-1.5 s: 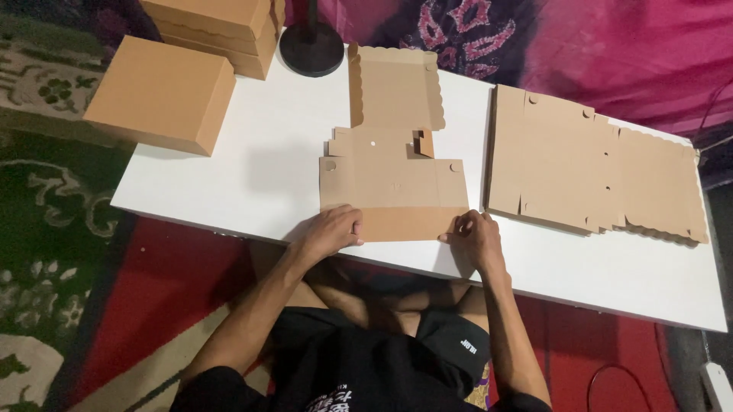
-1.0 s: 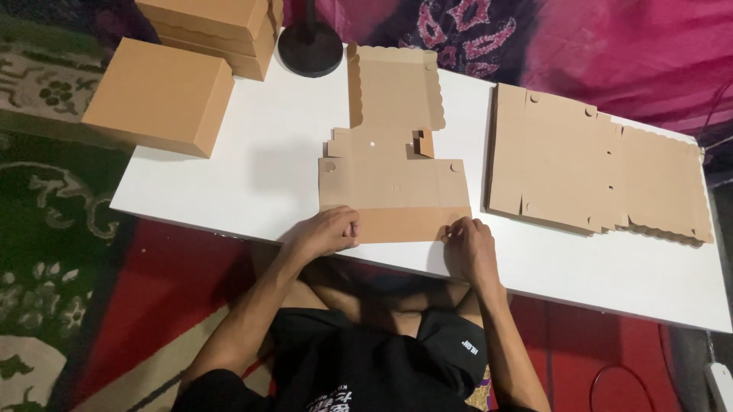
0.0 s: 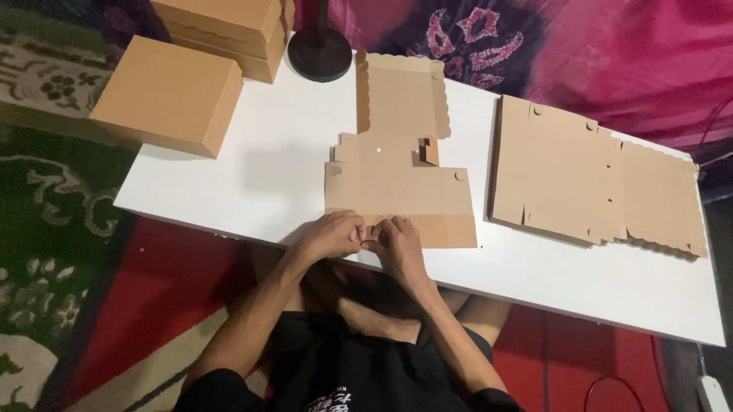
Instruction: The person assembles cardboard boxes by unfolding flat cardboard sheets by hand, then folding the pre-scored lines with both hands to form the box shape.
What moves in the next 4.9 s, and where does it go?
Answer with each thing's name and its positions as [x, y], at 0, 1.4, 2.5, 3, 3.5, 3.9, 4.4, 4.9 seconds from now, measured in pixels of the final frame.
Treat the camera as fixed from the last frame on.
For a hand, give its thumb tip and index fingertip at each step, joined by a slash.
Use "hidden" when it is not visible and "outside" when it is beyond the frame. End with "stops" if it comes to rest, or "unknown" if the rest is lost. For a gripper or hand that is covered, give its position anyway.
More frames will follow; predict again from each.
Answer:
left hand: [354, 249]/[356, 242] [366, 246]/[360, 238] [364, 244]/[357, 236] [355, 248]/[355, 240] [354, 243]/[351, 234] [359, 245]/[355, 235] [372, 242]/[359, 232] [365, 245]/[356, 234]
right hand: [364, 249]/[375, 238] [421, 246]/[436, 237] [412, 244]/[425, 230] [365, 249]/[378, 237] [377, 247]/[391, 235] [381, 246]/[394, 235] [404, 245]/[421, 236] [431, 246]/[449, 239]

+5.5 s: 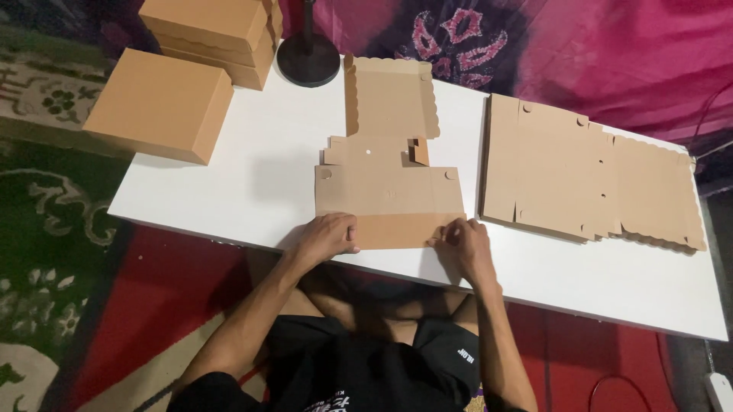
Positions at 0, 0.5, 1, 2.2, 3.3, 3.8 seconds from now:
left hand: [354, 249]/[347, 240] [354, 249]/[342, 240] [349, 249]/[341, 240] [371, 248]/[351, 223] [348, 253]/[343, 242] [347, 253]/[342, 243]
right hand: [435, 246]/[445, 239] [360, 253]/[370, 239] [371, 252]/[383, 242] [411, 245]/[430, 239] [381, 247]/[391, 239] [352, 251]/[362, 243]

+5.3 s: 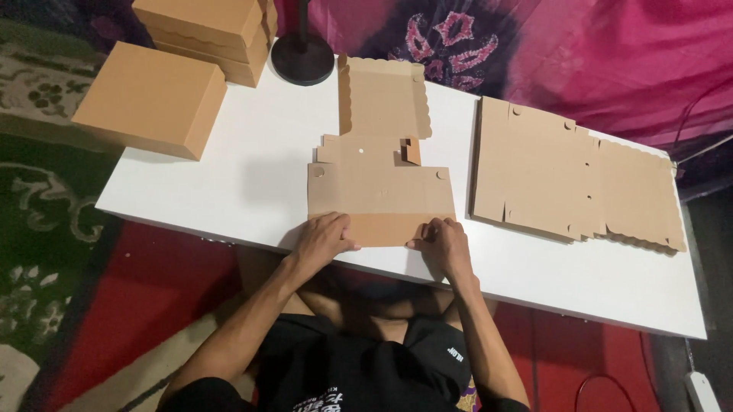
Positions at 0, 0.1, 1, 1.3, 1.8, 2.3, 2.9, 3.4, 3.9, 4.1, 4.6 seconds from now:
left hand: [357, 246]/[342, 236] [357, 246]/[342, 236] [342, 247]/[341, 243] [342, 245]/[343, 242] [344, 244]/[338, 242] [351, 244]/[336, 237] [359, 243]/[341, 231] [368, 244]/[344, 222] [356, 248]/[344, 228] [345, 249]/[339, 236] [338, 245]/[335, 238]
right hand: [408, 247]/[424, 242] [414, 246]/[429, 242] [442, 247]/[445, 244] [375, 248]/[381, 241] [355, 250]/[366, 241] [367, 248]/[380, 240] [390, 245]/[401, 241] [402, 245]/[415, 240] [428, 244]/[442, 239] [431, 246]/[444, 242] [362, 248]/[373, 239]

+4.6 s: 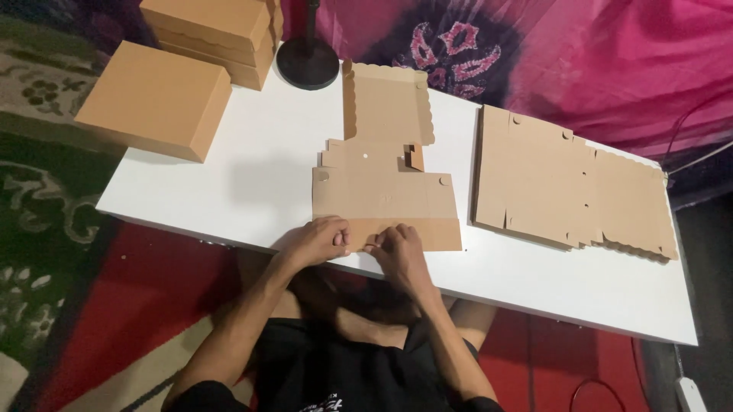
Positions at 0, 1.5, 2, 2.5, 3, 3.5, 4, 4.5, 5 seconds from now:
left hand: [344, 251]/[341, 244] [350, 246]/[339, 240] [362, 248]/[343, 239] [353, 251]/[342, 240] [342, 246]/[342, 243] [348, 249]/[342, 245] [347, 244]/[339, 240] [343, 243]/[339, 236] [335, 243]/[338, 240]
right hand: [368, 254]/[379, 246] [371, 253]/[383, 246] [389, 252]/[398, 248] [414, 249]/[427, 245] [434, 255]/[444, 249] [359, 255]/[368, 247] [376, 251]/[391, 244] [422, 243]/[437, 239] [362, 250]/[371, 242]

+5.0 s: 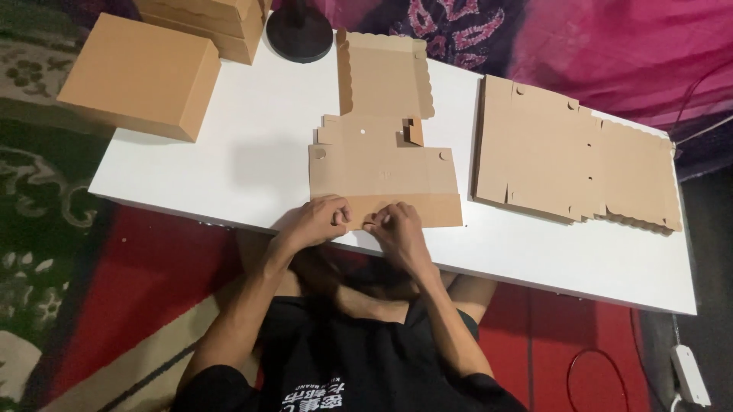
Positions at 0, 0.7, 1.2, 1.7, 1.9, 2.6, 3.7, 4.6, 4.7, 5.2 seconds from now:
right hand: [367, 232]/[376, 224] [382, 231]/[399, 219] [432, 226]/[452, 220] [383, 230]/[393, 223] [359, 234]/[369, 221] [397, 227]/[412, 223] [355, 231]/[364, 224] [411, 229]/[427, 217] [419, 230]/[437, 218] [397, 223]/[413, 220]

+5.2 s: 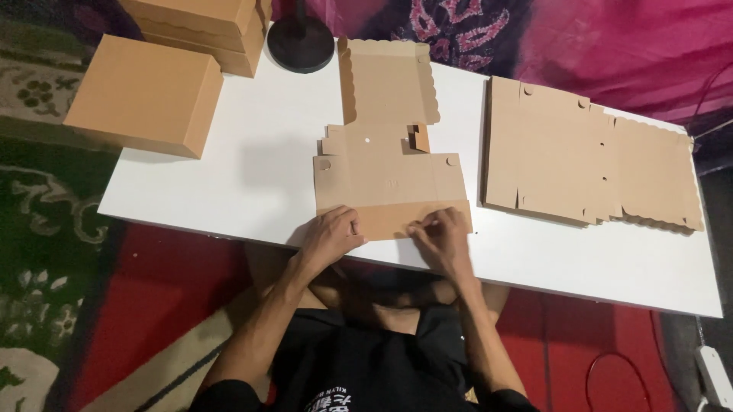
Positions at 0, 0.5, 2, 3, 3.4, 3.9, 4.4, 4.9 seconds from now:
flat brown cardboard box blank: [388, 153] [386, 152] [378, 155] [382, 155] [383, 154] [379, 153] [385, 160] [388, 175]
left hand: [359, 238]/[350, 234] [359, 236]/[350, 235] [360, 239]/[346, 230] [345, 240]/[347, 230] [345, 238]/[347, 229] [350, 231]/[346, 203] [347, 238]/[351, 209] [315, 229]/[326, 205]
right hand: [406, 231]/[422, 228] [372, 238]/[376, 232] [430, 223]/[438, 220] [403, 237]/[421, 222] [438, 229]/[452, 226] [408, 176]/[423, 168] [403, 146]/[429, 115] [440, 174]/[443, 149]

